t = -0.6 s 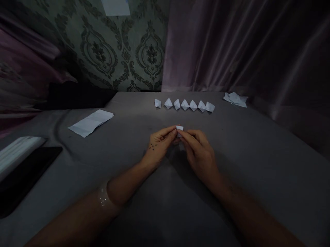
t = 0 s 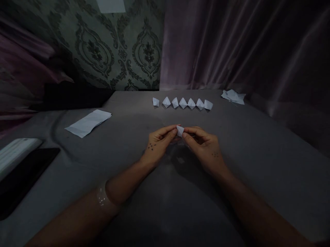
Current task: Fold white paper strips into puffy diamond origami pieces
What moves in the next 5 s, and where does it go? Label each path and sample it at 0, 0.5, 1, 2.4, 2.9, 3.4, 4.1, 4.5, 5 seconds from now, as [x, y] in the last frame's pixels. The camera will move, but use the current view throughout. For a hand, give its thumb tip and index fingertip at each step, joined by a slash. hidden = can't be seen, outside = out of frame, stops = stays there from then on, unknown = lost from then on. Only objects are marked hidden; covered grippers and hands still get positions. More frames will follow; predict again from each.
left hand: [178, 131]/[180, 126] [181, 133]/[182, 129] [180, 133]/[180, 129] [178, 131]/[178, 127] [179, 132]/[179, 129] [184, 135]/[182, 132] [178, 133]/[180, 132] [177, 132]/[181, 133] [176, 132]/[183, 134]
right hand: [183, 134]/[180, 132] [187, 132]/[183, 129] [188, 136]/[181, 136] [187, 136]/[183, 125] [186, 136]/[180, 133] [186, 136]/[182, 137] [182, 141]/[179, 136] [180, 141]/[175, 138] [179, 142]/[171, 137]

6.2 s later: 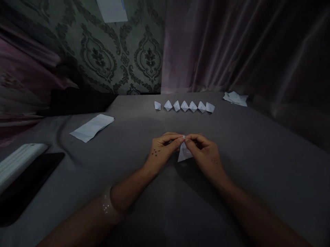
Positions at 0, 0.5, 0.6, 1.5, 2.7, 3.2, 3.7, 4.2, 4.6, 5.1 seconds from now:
left hand: [184, 139]/[186, 138] [178, 133]/[179, 134] [179, 134]/[180, 134] [182, 139]/[181, 141] [178, 139]/[181, 138] [179, 135]/[178, 141] [182, 137]/[182, 142] [179, 138]/[178, 140] [180, 139]/[179, 141] [186, 146]/[183, 146]
right hand: [185, 138]/[184, 142] [180, 141]/[181, 143] [180, 143]/[182, 136] [184, 137]/[184, 138] [185, 148]/[174, 139] [186, 144]/[177, 142] [181, 140]/[180, 145] [177, 142]/[178, 145] [183, 140]/[183, 141] [189, 138]/[188, 138]

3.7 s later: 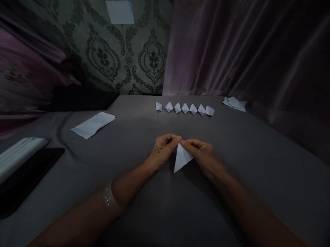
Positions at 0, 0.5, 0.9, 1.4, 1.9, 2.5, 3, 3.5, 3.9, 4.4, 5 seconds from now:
white folded paper piece: [182, 156] [179, 155] [184, 152] [188, 150] [187, 149] [190, 151] [188, 150] [183, 149] [175, 140] [177, 142] [180, 141]
left hand: [183, 137]/[182, 143] [179, 139]/[178, 141] [180, 140]/[179, 141] [186, 147]/[183, 147] [187, 148]/[186, 146] [189, 149]/[185, 146] [187, 149]/[185, 146] [182, 151]/[182, 144] [174, 146]/[176, 140] [177, 142]/[174, 133] [173, 142]/[180, 139]
right hand: [181, 140]/[180, 146] [177, 143]/[178, 146] [183, 141]/[183, 142] [189, 139]/[188, 139] [190, 138]/[188, 139] [193, 139]/[190, 140] [192, 139]/[189, 139] [185, 141]/[183, 141] [176, 146]/[182, 130] [182, 147]/[182, 151] [187, 146]/[184, 146]

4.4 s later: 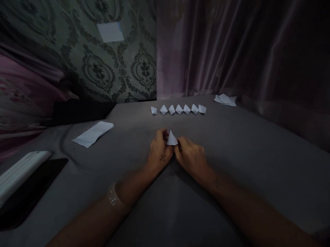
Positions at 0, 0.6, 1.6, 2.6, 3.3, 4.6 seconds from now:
white folded paper piece: [172, 139] [174, 138] [180, 148] [175, 142] [176, 142] [170, 146]
left hand: [171, 140]/[168, 132] [167, 139]/[174, 136] [179, 142]/[180, 142] [175, 140]/[173, 141] [174, 137]/[171, 141] [171, 140]/[172, 136]
right hand: [177, 143]/[177, 147] [181, 142]/[179, 143] [178, 138]/[178, 140] [177, 138]/[175, 142] [173, 144]/[174, 143] [174, 141]/[174, 144]

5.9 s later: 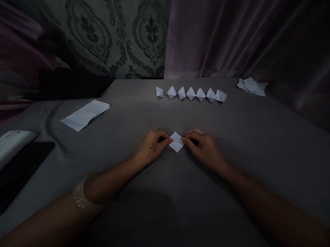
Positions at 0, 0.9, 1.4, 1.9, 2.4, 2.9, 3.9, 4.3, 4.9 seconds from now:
left hand: [172, 139]/[170, 143] [174, 136]/[169, 142] [174, 136]/[167, 141] [174, 137]/[167, 142] [172, 140]/[175, 141] [168, 139]/[167, 138] [170, 141]/[168, 140] [172, 142]/[170, 143] [177, 133]/[175, 133]
right hand: [184, 139]/[181, 143] [181, 137]/[185, 143] [181, 137]/[185, 142] [183, 137]/[188, 140] [190, 133]/[186, 131] [177, 150]/[172, 142] [179, 140]/[175, 129] [177, 140]/[172, 131] [188, 128]/[182, 131]

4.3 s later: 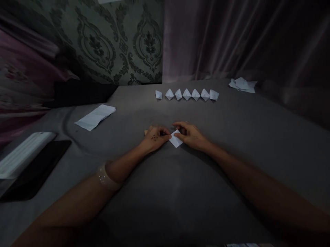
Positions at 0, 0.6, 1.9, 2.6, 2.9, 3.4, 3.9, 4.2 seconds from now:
white folded paper piece: [176, 139] [171, 131] stops
left hand: [172, 136]/[169, 137] [174, 125]/[173, 126] [172, 136]/[170, 138] [167, 131]/[168, 136] [168, 132]/[169, 135] [170, 131]/[168, 140] [169, 129]/[167, 136] [170, 130]/[166, 137]
right hand: [175, 134]/[171, 126] [183, 119]/[179, 124] [180, 137]/[177, 137] [177, 130]/[177, 136] stops

